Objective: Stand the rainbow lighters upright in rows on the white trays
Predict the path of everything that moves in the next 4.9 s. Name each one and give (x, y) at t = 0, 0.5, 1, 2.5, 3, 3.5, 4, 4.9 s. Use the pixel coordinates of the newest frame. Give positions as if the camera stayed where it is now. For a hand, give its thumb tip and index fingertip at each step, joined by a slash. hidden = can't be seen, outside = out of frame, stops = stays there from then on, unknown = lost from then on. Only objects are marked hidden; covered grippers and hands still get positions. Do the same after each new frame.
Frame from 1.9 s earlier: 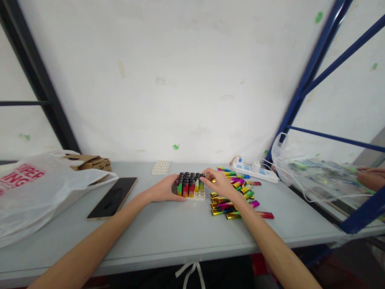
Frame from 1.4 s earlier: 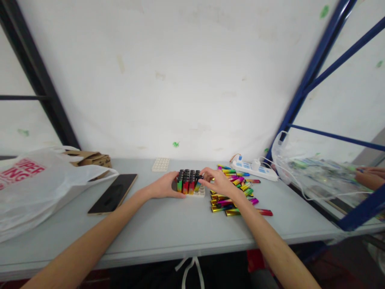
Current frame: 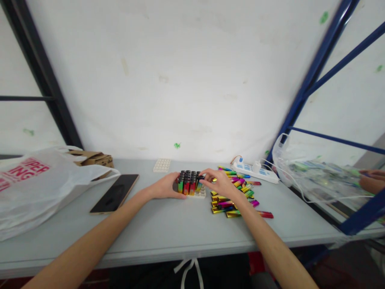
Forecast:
red and gold lighter: hidden hidden hidden (212, 171) (210, 177) (210, 176) (209, 171) (198, 188)
right hand: (200, 181)/(199, 178) (200, 182)/(199, 179) (201, 181)/(197, 176) (210, 167)/(208, 172) (207, 169)/(212, 180) (208, 169)/(212, 181) (209, 164)/(203, 172) (197, 184)/(199, 181)

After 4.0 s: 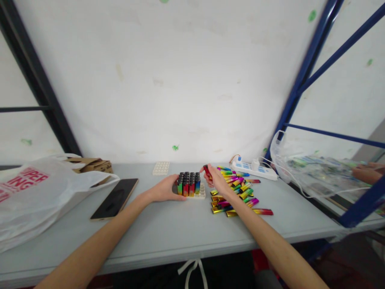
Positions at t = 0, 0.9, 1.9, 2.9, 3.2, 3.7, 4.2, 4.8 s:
red and gold lighter: (208, 172) (198, 189) stops
green and gold lighter: hidden hidden hidden (226, 176) (218, 175) (216, 166) (214, 169) (214, 169)
right hand: (208, 164)/(202, 173) (196, 185)/(198, 182) (197, 186)/(198, 184) (223, 172)/(222, 174) (217, 176)/(219, 177) (215, 167)/(214, 166) (209, 168)/(212, 171) (208, 166)/(213, 176)

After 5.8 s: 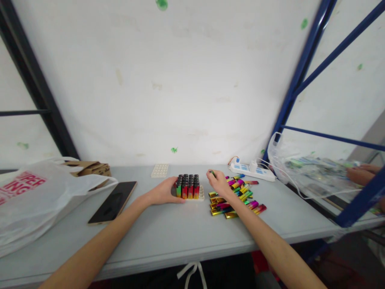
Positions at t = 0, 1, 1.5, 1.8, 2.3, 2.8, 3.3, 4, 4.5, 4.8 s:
green and gold lighter: (214, 174) (202, 180) stops
right hand: (208, 173)/(211, 181) (201, 182)/(205, 184) (201, 187)/(204, 186) (209, 172)/(207, 174) (209, 180)/(208, 178) (208, 174)/(207, 175) (214, 162)/(215, 175) (212, 168)/(215, 179) (211, 163)/(207, 174) (206, 168)/(207, 172)

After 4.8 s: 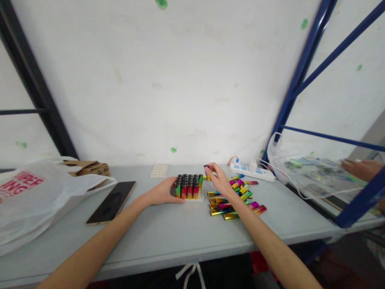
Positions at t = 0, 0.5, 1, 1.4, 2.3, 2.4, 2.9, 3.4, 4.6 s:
magenta and gold lighter: (208, 172) (201, 182) stops
blue and gold lighter: (206, 178) (207, 178) (208, 178) (209, 178) (208, 169) (203, 171) (213, 169) (214, 174) (211, 171)
right hand: (206, 169)/(207, 172) (201, 179)/(201, 178) (201, 182)/(201, 180) (208, 178)/(205, 173) (206, 169)/(205, 166) (204, 170)/(201, 170) (210, 165)/(208, 171) (207, 171)/(212, 180) (206, 170)/(205, 174)

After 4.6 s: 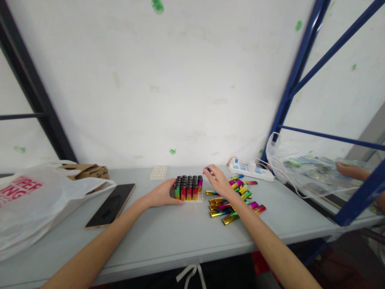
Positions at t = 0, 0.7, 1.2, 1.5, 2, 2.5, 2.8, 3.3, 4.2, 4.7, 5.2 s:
blue and gold lighter: (210, 172) (201, 186) (200, 187) (200, 187) (200, 187) (200, 187) (200, 187) (200, 187) (200, 187) hidden hidden
blue and gold lighter: (212, 193) (212, 193) (211, 192) (208, 179) (211, 174) (215, 172) (217, 172) (215, 173) (209, 180) (201, 189) (201, 190)
right hand: (205, 171)/(204, 175) (199, 183)/(199, 182) (211, 194)/(211, 191) (209, 181)/(207, 180) (209, 169)/(209, 173) (208, 170)/(214, 178) (211, 170)/(216, 178) (209, 170)/(214, 179) (204, 174)/(204, 178) (200, 185)/(200, 183) (224, 168)/(223, 167)

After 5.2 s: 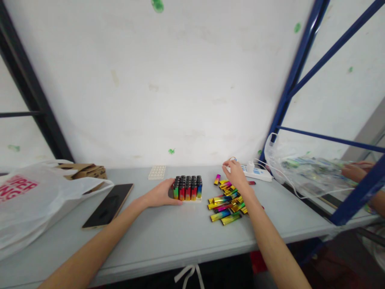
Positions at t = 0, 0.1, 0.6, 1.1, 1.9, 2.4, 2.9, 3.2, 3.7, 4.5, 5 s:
white lighter tray: (188, 199) (188, 199) (188, 199) (188, 199) (188, 199) (188, 199) (188, 199) (188, 199) (188, 199) (187, 199) (186, 185)
red and gold lighter: (194, 192) (194, 192) (194, 192) (194, 192) (194, 192) (194, 192) (194, 192) (194, 192) (194, 192) (194, 191) (192, 178)
blue and gold lighter: hidden hidden (228, 177) (226, 179) (214, 172) (211, 176) (210, 176) (211, 173) (200, 192) (200, 190) (197, 178)
left hand: (182, 203)/(181, 186) (182, 203)/(181, 186) (182, 203)/(181, 185) (182, 203)/(181, 186) (182, 203)/(181, 185) (182, 203)/(182, 185) (182, 203)/(182, 185) (182, 203)/(182, 185) (183, 203)/(181, 186) (183, 204)/(184, 184) (183, 188)/(180, 171)
right hand: (222, 168)/(222, 167) (226, 173)/(227, 171) (225, 174)/(223, 175) (228, 181)/(224, 179) (210, 167)/(211, 174) (209, 168)/(212, 179) (208, 169)/(210, 180) (210, 165)/(204, 173) (199, 188)/(203, 185) (197, 197)/(196, 185) (217, 170)/(216, 168)

